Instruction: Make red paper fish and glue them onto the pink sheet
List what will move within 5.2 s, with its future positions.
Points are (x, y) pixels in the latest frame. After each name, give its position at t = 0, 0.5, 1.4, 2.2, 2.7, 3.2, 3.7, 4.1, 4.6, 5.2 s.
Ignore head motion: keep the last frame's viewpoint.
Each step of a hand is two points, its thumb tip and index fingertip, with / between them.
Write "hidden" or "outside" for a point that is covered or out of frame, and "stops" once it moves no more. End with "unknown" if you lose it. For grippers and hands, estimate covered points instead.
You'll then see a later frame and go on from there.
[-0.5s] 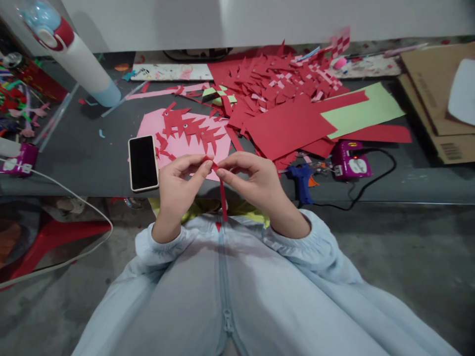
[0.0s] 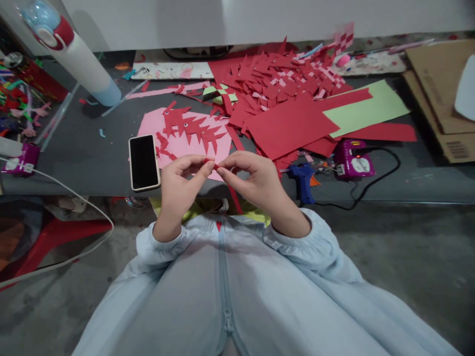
long red paper strip: (230, 188) (224, 190) (213, 189) (214, 190) (214, 172) (216, 166) (216, 169) (203, 173) stops
left hand: (218, 163)/(214, 162) (156, 160)/(137, 148) (155, 160)/(142, 145) (204, 161)/(199, 168) (207, 155)/(202, 156) (219, 169)/(214, 173) (218, 172)/(208, 164) (212, 173)/(206, 173) (195, 165)/(191, 169) (210, 173)/(206, 175)
right hand: (217, 170)/(218, 176) (213, 174)/(213, 178) (202, 177)/(202, 181) (203, 177)/(202, 174) (211, 175)/(210, 169) (222, 171)/(214, 164) (217, 173)/(213, 174) (211, 177)/(209, 182) (210, 180)/(210, 189) (207, 180)/(205, 185)

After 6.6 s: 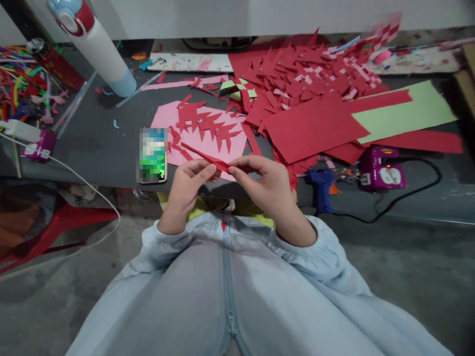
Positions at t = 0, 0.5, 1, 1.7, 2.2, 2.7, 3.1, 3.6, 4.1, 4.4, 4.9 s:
long red paper strip: (213, 161) (210, 158) (211, 159) (208, 164) (198, 166) (200, 167) (202, 166) (209, 157) (208, 157) (205, 156) (200, 156)
left hand: (218, 165)/(214, 171) (225, 165)/(219, 169) (225, 170)/(220, 173) (227, 175)/(220, 172) (218, 171)/(211, 168) (216, 172)/(207, 166) (214, 169)/(209, 165) (222, 171)/(219, 161) (230, 167)/(223, 174) (229, 172)/(225, 177) (232, 176)/(222, 172)
right hand: (228, 170)/(226, 170) (234, 165)/(225, 165) (226, 173)/(224, 168) (225, 180)/(221, 178) (229, 176)/(226, 175) (232, 179)/(233, 186) (233, 178)/(235, 180) (237, 164)/(239, 176) (231, 169)/(227, 161) (229, 174)/(224, 164) (229, 180)/(225, 175)

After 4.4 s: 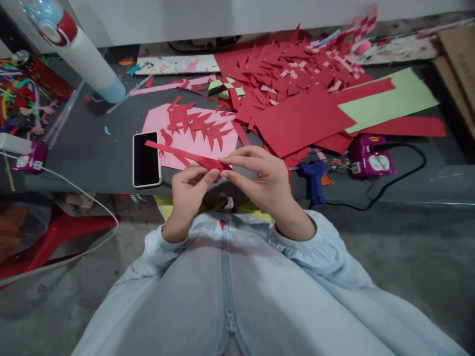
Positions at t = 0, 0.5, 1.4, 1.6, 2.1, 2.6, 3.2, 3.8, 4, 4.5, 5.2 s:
long red paper strip: (194, 157) (190, 158) (193, 164) (196, 165) (202, 164) (208, 158) (187, 157) (188, 163) (188, 163) (195, 164) (184, 160)
left hand: (219, 171)/(217, 177) (222, 175)/(213, 172) (213, 168)/(205, 169) (204, 163)/(197, 167) (213, 158)/(201, 171) (223, 165)/(211, 172) (204, 158)/(197, 158) (206, 171)/(205, 173) (205, 174)/(205, 175) (209, 177)/(213, 180) (207, 166)/(204, 167)
right hand: (220, 173)/(214, 164) (220, 179)/(216, 175) (217, 182)/(220, 186) (217, 186)/(221, 189) (211, 181)/(217, 185) (217, 175)/(221, 178) (224, 167)/(221, 165) (221, 176)/(220, 165) (225, 174)/(221, 167) (226, 174)/(221, 164) (227, 177)/(224, 170)

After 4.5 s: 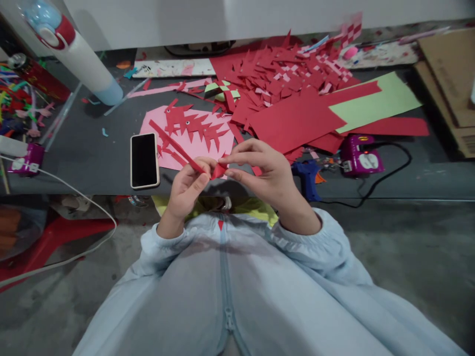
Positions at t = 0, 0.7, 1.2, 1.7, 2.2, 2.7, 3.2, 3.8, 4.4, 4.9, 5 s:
long red paper strip: (192, 163) (182, 160) (177, 162) (178, 165) (177, 163) (177, 161) (190, 159) (169, 165) (177, 167) stops
left hand: (206, 176)/(210, 179) (204, 165)/(201, 167) (197, 160)/(193, 160) (200, 159)/(196, 159) (201, 159)/(196, 160) (202, 162)/(198, 161) (215, 167)/(211, 170) (209, 169)/(206, 168) (207, 167)/(203, 166) (210, 170)/(208, 169) (210, 169)/(207, 169)
right hand: (223, 172)/(218, 164) (224, 175)/(221, 169) (216, 175)/(216, 165) (216, 175)/(215, 166) (219, 172)/(213, 166) (219, 171)/(216, 171) (219, 175)/(218, 175) (226, 166)/(229, 170) (227, 163)/(227, 169) (221, 168)/(221, 169) (217, 174)/(218, 164)

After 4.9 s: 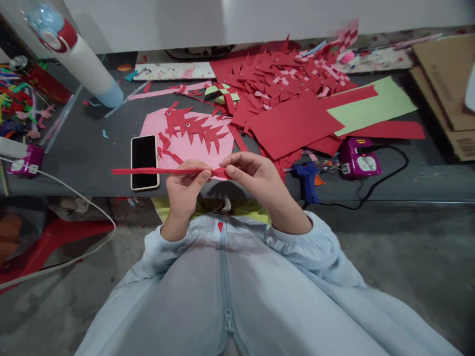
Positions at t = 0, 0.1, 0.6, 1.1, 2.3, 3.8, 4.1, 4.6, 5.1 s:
long red paper strip: (177, 172) (175, 170) (172, 166) (183, 162) (200, 170) (226, 197) (228, 198) (225, 193) (228, 197)
left hand: (210, 172)/(209, 172) (210, 171)/(208, 171) (221, 172)/(215, 175) (211, 164)/(208, 171) (199, 157)/(192, 169) (222, 171)/(217, 174) (223, 168)/(217, 170) (221, 165)/(215, 166) (218, 162)/(212, 164)
right hand: (222, 170)/(222, 171) (218, 177)/(218, 166) (215, 173)/(218, 181) (231, 178)/(238, 185) (242, 191)/(246, 198) (218, 172)/(223, 171) (219, 168)/(224, 168) stops

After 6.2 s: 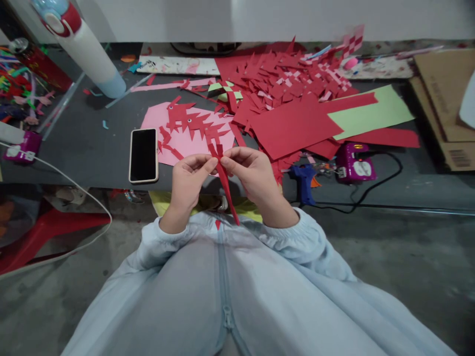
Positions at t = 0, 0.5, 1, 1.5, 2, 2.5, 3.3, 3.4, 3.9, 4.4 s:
long red paper strip: (226, 184) (225, 183) (223, 181) (217, 182) (221, 185) (219, 178) (222, 175) (222, 173) stops

